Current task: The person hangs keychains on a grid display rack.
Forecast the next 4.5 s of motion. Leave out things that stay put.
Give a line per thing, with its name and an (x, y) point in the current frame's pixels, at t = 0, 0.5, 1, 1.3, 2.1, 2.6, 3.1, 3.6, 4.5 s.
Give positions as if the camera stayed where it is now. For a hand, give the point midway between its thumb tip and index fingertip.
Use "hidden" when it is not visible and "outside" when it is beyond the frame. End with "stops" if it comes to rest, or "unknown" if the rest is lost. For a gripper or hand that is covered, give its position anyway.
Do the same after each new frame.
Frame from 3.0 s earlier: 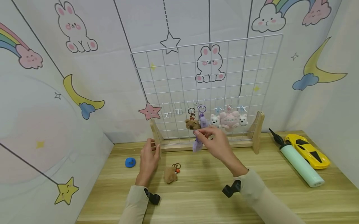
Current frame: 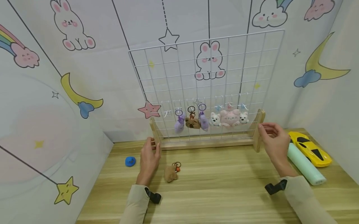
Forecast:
brown plush keychain: (171, 174) (171, 174) (171, 174) (171, 174) (175, 172) (175, 172) (178, 171) (176, 177) (171, 139)
left hand: (156, 141) (156, 141) (158, 148) (173, 162) (176, 166) (176, 165) (180, 166) (179, 166) (165, 126)
right hand: (254, 125) (254, 128) (253, 131) stops

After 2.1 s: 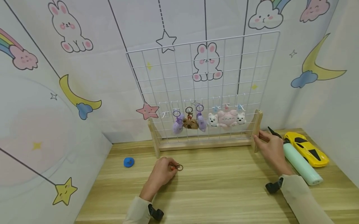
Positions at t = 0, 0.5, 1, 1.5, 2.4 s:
brown plush keychain: (173, 172) (174, 172) (176, 172) (174, 177) (169, 140)
left hand: (174, 167) (175, 166) (179, 167) (177, 166) (163, 127)

